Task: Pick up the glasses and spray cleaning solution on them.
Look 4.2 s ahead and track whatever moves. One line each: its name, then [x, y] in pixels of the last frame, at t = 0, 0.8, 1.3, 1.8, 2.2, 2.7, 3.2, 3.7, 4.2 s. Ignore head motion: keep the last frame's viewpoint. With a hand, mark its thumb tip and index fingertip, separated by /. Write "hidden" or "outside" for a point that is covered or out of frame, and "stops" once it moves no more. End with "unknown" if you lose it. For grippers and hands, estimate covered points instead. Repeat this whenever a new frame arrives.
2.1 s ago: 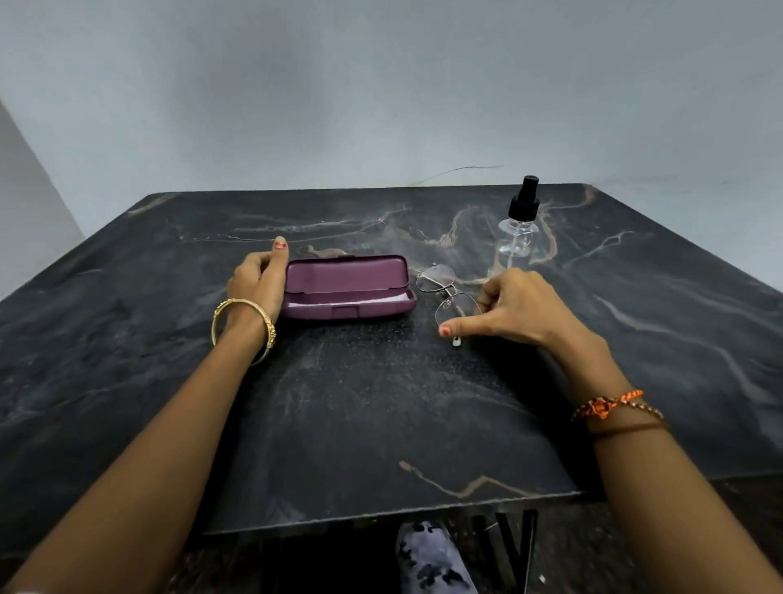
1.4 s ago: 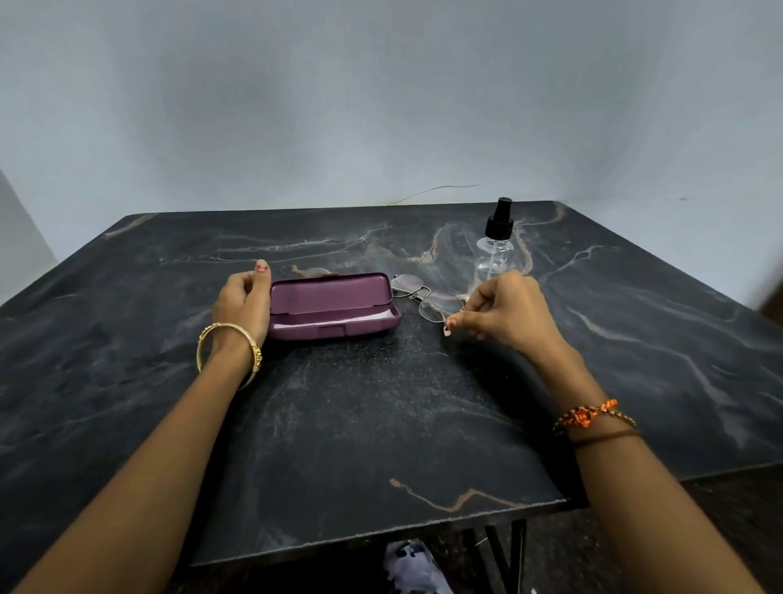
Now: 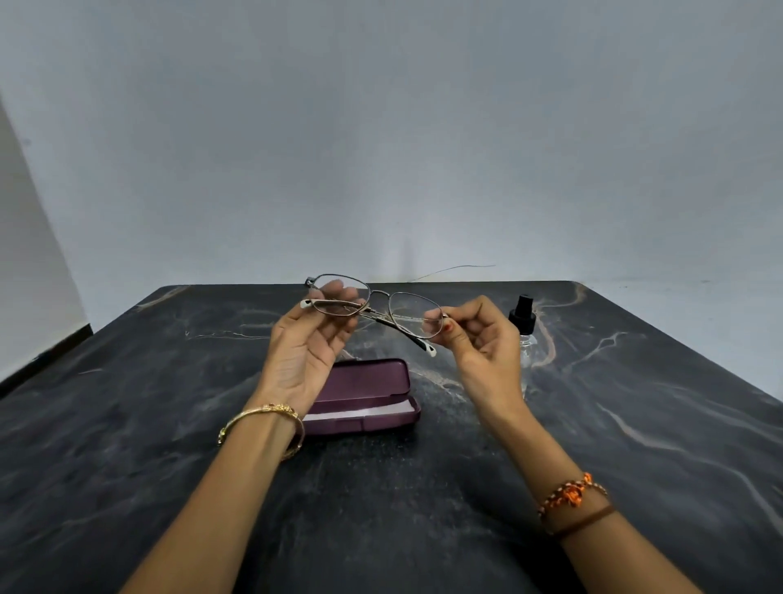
metal-framed eyeglasses: [378, 304] [418, 299] [439, 320] [459, 303] [479, 286] [468, 293] [476, 308] stops
clear spray bottle with black nozzle: [524, 344] [524, 344] [524, 344] [524, 344] [524, 344] [532, 342] [512, 350] [517, 348] [555, 344]
left hand: [332, 300]/[345, 289] [340, 296]/[346, 283] [372, 321]/[381, 322] [400, 303]/[408, 305] [424, 295]/[434, 295] [416, 299]/[427, 299] [425, 304]/[435, 304] stops
right hand: [436, 319]/[442, 323] [487, 299]/[484, 291] [512, 296]/[508, 292] [521, 297]/[550, 268] [493, 346]/[518, 293] [492, 352]/[521, 277] [489, 358]/[488, 295] [494, 354]/[497, 292] [530, 343]/[548, 280]

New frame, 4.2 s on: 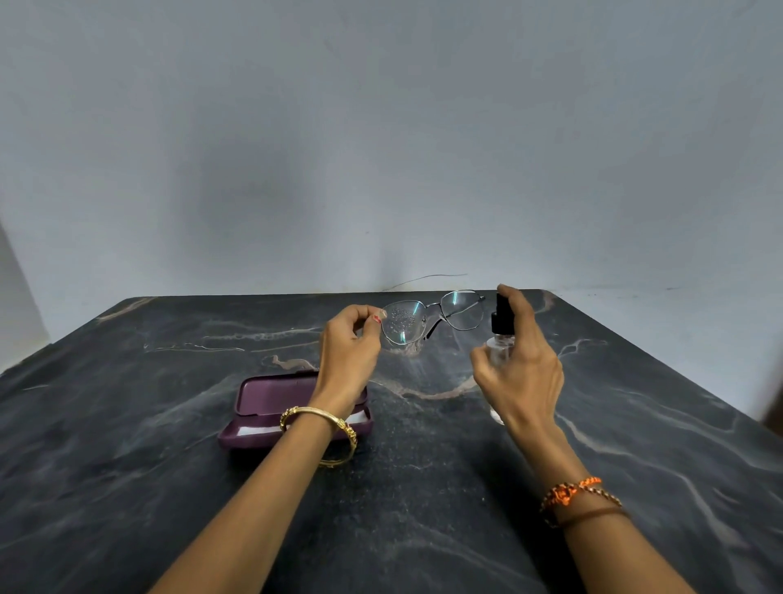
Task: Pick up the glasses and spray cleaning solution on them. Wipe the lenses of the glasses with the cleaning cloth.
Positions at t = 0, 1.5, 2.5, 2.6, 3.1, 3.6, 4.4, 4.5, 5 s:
metal-framed eyeglasses: [432, 312] [409, 294] [243, 312] [244, 312] [255, 315] [278, 323] [312, 320] [316, 320] [349, 332]
clear spray bottle with black nozzle: [500, 352] [503, 372] stops
white cleaning cloth: [279, 429] [279, 429] [281, 445] [278, 444] [294, 398] [334, 339] [355, 347] [351, 348] [367, 338]
left hand: [376, 309]/[387, 309] [344, 297]/[354, 292] [172, 330]/[185, 322] [172, 329]/[185, 322] [182, 328]/[196, 322] [206, 332]/[218, 327] [243, 330]/[251, 327] [249, 330]/[258, 328] [290, 328]/[299, 327]
right hand: [483, 351]/[499, 288] [478, 339]/[511, 307] [341, 423]/[345, 421] [342, 417]/[345, 418] [343, 361]/[334, 370] [378, 319]/[360, 318] [370, 331]/[360, 323] [368, 330]/[364, 323] [396, 317]/[395, 318]

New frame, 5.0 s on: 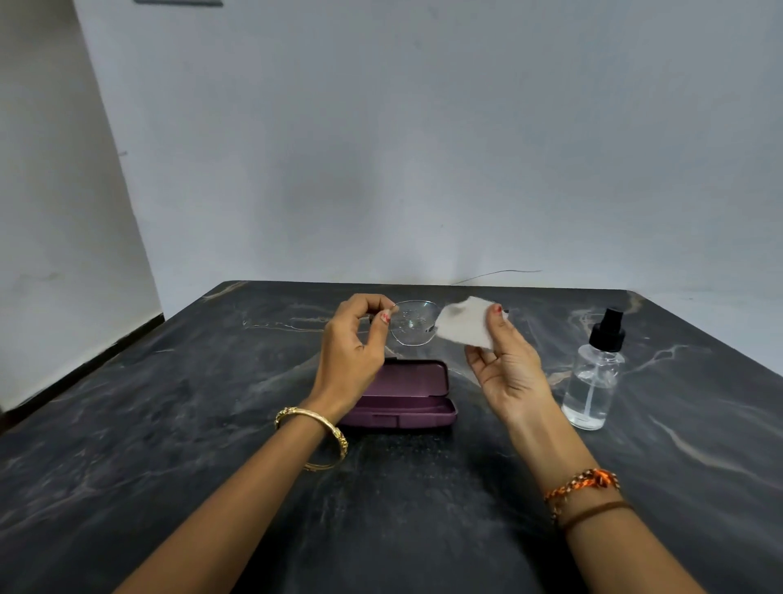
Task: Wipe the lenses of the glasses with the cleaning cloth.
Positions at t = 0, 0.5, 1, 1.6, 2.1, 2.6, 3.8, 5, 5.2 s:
metal-framed eyeglasses: [443, 317] [445, 327] [447, 329] [449, 327] [463, 331] stops
white cleaning cloth: [467, 322] [473, 321] [478, 330] [478, 324] [488, 319] [497, 318] [485, 330] [484, 323] [494, 323]
left hand: [387, 311]/[396, 310] [390, 326]/[402, 322] [390, 328]/[401, 325] [395, 330]/[408, 325] [411, 345]/[421, 342] [400, 335]/[410, 331] stops
right hand: [485, 306]/[485, 307] [488, 308]/[482, 305] [485, 310]/[481, 308] [484, 307]/[485, 302] [498, 304]/[495, 309] [507, 300]/[500, 308] [487, 309]/[483, 307] [489, 304]/[486, 297] [503, 298]/[494, 306]

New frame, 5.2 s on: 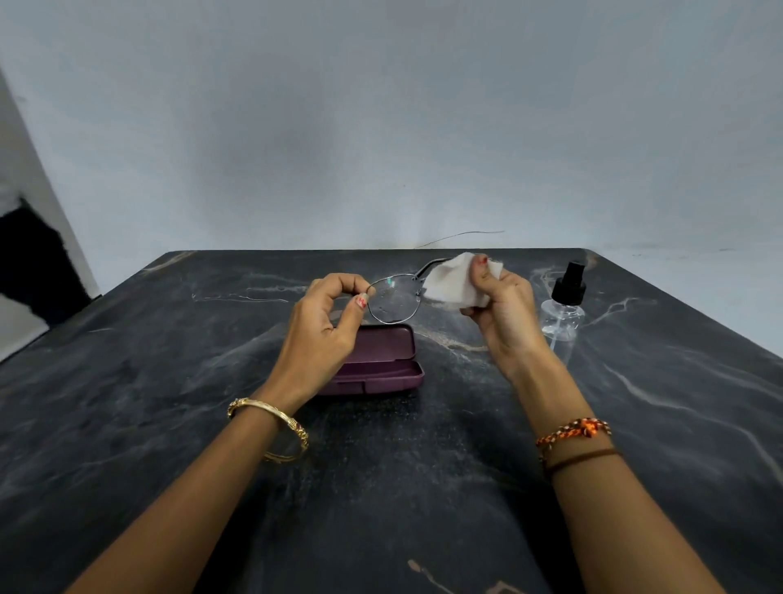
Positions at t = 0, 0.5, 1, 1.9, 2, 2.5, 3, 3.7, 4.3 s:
metal-framed eyeglasses: [425, 289] [424, 288] [435, 288] [431, 285] [433, 283] [436, 288] [428, 290] [426, 289] [394, 241]
white cleaning cloth: [459, 280] [450, 287] [457, 274] [465, 269] [460, 272] [473, 270] [458, 282] [456, 289] [463, 274]
left hand: [364, 295]/[374, 289] [366, 296]/[377, 292] [378, 308]/[391, 306] [372, 302]/[383, 298] [375, 307]/[388, 303] [376, 300]/[388, 295] [370, 297]/[383, 293] [369, 297]/[380, 293] [343, 277]/[351, 271]
right hand: [468, 256]/[459, 264] [452, 263]/[449, 260] [467, 254]/[469, 250] [474, 248]/[470, 248] [464, 254]/[467, 247] [482, 246]/[477, 254] [457, 258]/[455, 265] [457, 264]/[454, 268] [483, 255]/[464, 262]

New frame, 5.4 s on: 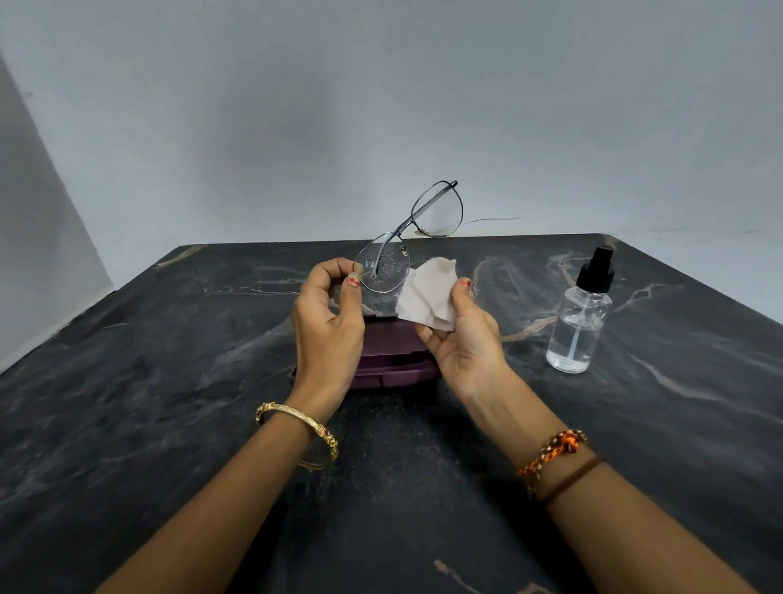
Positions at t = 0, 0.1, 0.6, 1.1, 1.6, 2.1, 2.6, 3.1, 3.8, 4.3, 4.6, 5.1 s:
metal-framed eyeglasses: [409, 233] [409, 231] [413, 237] [420, 238] [445, 253] [455, 252] [457, 263] [457, 255] [457, 254] [461, 265] [457, 266] [464, 261]
white cleaning cloth: [428, 294] [425, 293] [439, 281] [425, 280] [424, 278] [420, 271] [431, 273] [421, 282] [420, 284] [424, 280] [425, 290] [433, 277]
left hand: [356, 272]/[367, 266] [358, 275]/[368, 268] [361, 281]/[371, 274] [367, 284]/[377, 276] [391, 293]/[400, 283] [400, 290]/[406, 279] [400, 296]/[410, 287] [396, 287]/[403, 272] [397, 287]/[404, 273] [400, 294]/[406, 288] [392, 285]/[401, 277] [403, 299]/[411, 290]
right hand: [454, 275]/[431, 283] [453, 275]/[430, 281] [468, 271]/[432, 266] [451, 267]/[420, 259] [419, 269]/[409, 261] [415, 272]/[403, 263] [421, 266]/[417, 272] [412, 281]/[408, 272] [409, 283]/[403, 270] [413, 274]/[413, 261] [410, 284]/[402, 273] [418, 270]/[418, 259]

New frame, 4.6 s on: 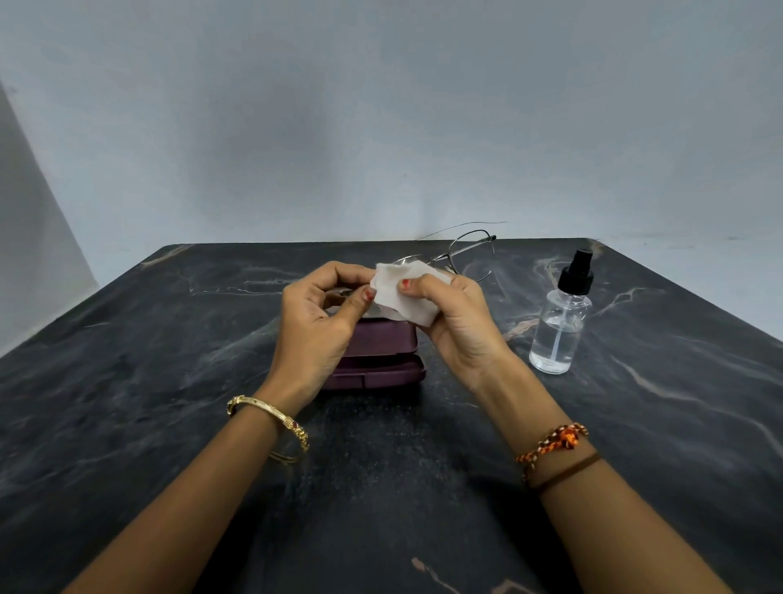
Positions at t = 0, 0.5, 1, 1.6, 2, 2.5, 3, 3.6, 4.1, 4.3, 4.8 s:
metal-framed eyeglasses: [440, 267] [446, 261] [453, 263] [451, 261] [451, 262] [450, 260] [457, 259] [451, 262] [447, 267] [453, 261] [447, 259]
white cleaning cloth: [409, 290] [417, 278] [433, 275] [423, 285] [417, 278] [414, 281] [430, 286] [417, 295] [413, 290] [418, 296] [422, 295]
left hand: [376, 285]/[384, 277] [387, 299]/[394, 290] [392, 296]/[397, 286] [387, 294]/[392, 281] [381, 296]/[388, 285] [384, 299]/[388, 286] [394, 299]/[398, 285] [384, 297]/[389, 286] [390, 301]/[399, 290] [390, 298]/[405, 280] [388, 293]/[395, 286]
right hand: [394, 284]/[386, 274] [402, 270]/[401, 259] [424, 263]/[419, 255] [419, 279]/[411, 273] [401, 271]/[397, 260] [402, 279]/[404, 261] [425, 275]/[409, 270] [408, 294]/[399, 283] [389, 295]/[394, 268] [402, 301]/[405, 290] [408, 297]/[407, 294]

